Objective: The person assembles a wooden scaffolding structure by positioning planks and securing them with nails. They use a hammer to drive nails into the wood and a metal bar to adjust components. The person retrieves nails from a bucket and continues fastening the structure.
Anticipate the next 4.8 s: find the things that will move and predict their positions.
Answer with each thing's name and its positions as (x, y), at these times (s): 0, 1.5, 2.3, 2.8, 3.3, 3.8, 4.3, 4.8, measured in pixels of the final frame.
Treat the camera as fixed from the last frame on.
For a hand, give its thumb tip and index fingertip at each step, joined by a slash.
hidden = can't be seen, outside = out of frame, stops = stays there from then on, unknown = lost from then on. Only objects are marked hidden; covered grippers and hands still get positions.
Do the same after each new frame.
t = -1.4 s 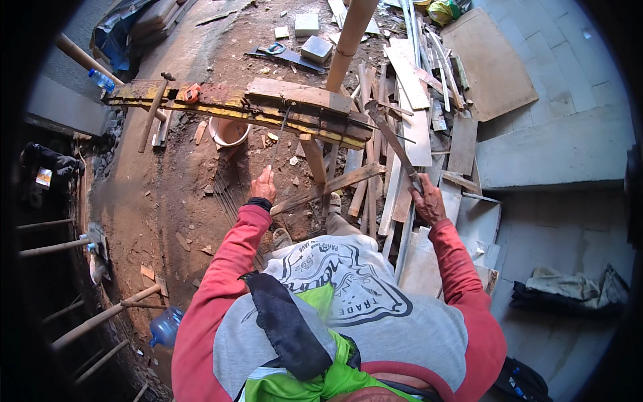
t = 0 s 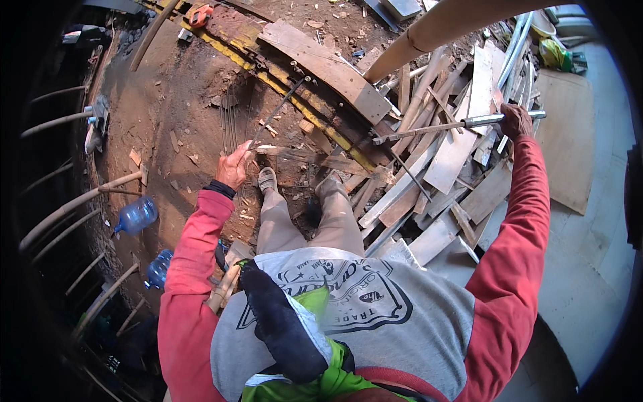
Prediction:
metal rebar bending bar: (454, 125) (384, 212) (414, 180) (390, 195) (348, 214) (318, 231) (345, 245) (406, 257)
thin bent steel rebar: (281, 104) (289, 102) (281, 50) (307, 25) (293, 51) (299, 60) (306, 47) (310, 84)
left hand: (245, 153)/(248, 141) (257, 144)/(264, 138) (260, 76)/(269, 65) outside (276, 69)/(283, 64) (271, 74)/(276, 68) (271, 60)/(279, 57) (356, 217)/(367, 230)
right hand: (500, 116)/(502, 116) (382, 261)/(384, 262) (381, 237)/(384, 239) (351, 252)/(359, 254) (305, 266)/(315, 263) (281, 271)/(286, 272) (306, 285)/(312, 288) (360, 272)/(353, 277)

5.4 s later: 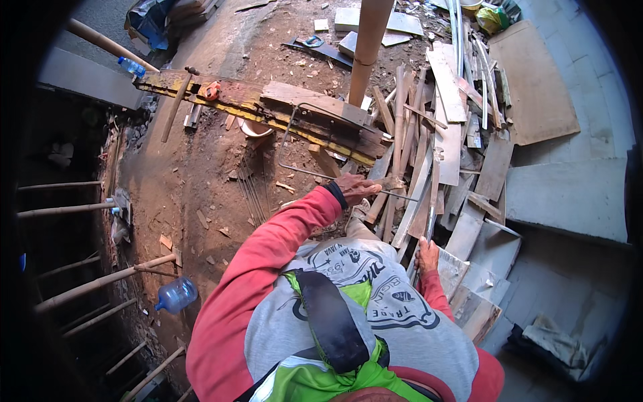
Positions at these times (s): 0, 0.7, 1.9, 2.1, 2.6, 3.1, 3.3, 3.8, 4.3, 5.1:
metal rebar bending bar: (434, 196) (434, 188) (428, 113) (433, 118) (423, 206) (413, 210) (435, 185) (422, 71) (388, 63) (426, 75)
thin bent steel rebar: (301, 172) (304, 179) (305, 186) (303, 186) (305, 186) (308, 177) (335, 180) (396, 96) (321, 54) (315, 50)
left hand: (367, 191)/(379, 186) (364, 201)/(374, 199) (363, 213)/(375, 207) (364, 210)/(374, 206) (368, 209)/(376, 206) (345, 193)/(356, 187) (323, 176)/(328, 174) (375, 88)/(379, 86) (295, 111)/(290, 116) (283, 123)/(291, 138)
right hand: (420, 237)/(420, 246) (429, 228)/(430, 236) (453, 85)/(456, 85) (462, 94)/(462, 92) (451, 233)/(455, 232) (430, 252)/(434, 250) (452, 240)/(455, 244) (460, 166)/(472, 150) (404, 164)/(412, 170) (414, 167)/(424, 175)

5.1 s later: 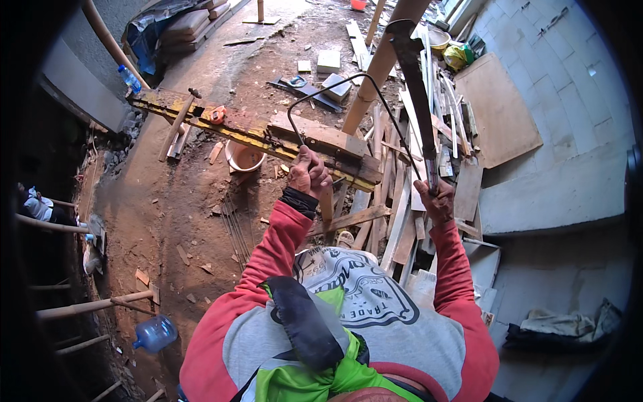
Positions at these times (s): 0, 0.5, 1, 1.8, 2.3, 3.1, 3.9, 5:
metal rebar bending bar: (421, 109) (383, 119) (408, 133) (401, 147) (379, 149) (366, 136) (382, 136) (374, 132)
thin bent steel rebar: (337, 84) (315, 103) (316, 122) (323, 140) (314, 149) (287, 149) (293, 158) (293, 151)
left hand: (304, 147)/(312, 160) (291, 167)/(303, 179) (290, 174)/(299, 166) (292, 177)/(293, 167) (289, 176)/(293, 174) (273, 177)/(276, 178) (278, 186)/(283, 186) (278, 183)/(281, 184)
right hand: (415, 183)/(422, 190) (405, 186)/(415, 187) (403, 196)/(411, 202) (404, 206)/(412, 212) (399, 204)/(408, 207) (395, 178)/(404, 175) (398, 183)/(404, 182) (397, 179)/(406, 176)

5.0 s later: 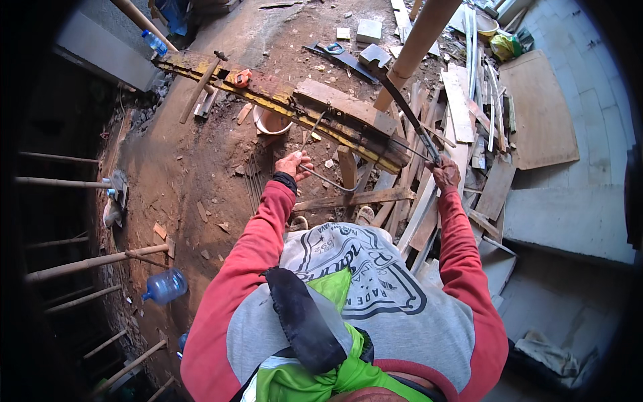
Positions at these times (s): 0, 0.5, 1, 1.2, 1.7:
metal rebar bending bar: (407, 111) (422, 100) (427, 102) (409, 134) (430, 178)
thin bent steel rebar: (318, 121) (328, 79) (327, 106) (326, 102) (330, 158)
left hand: (299, 152)/(303, 153) (288, 127)/(291, 120) (299, 111)/(295, 101) (295, 105)/(291, 106) (302, 170)/(303, 157)
right hand: (425, 164)/(435, 163) (434, 156)/(442, 155) (440, 175)/(449, 175) (427, 197)/(432, 195) (414, 240)/(422, 241)

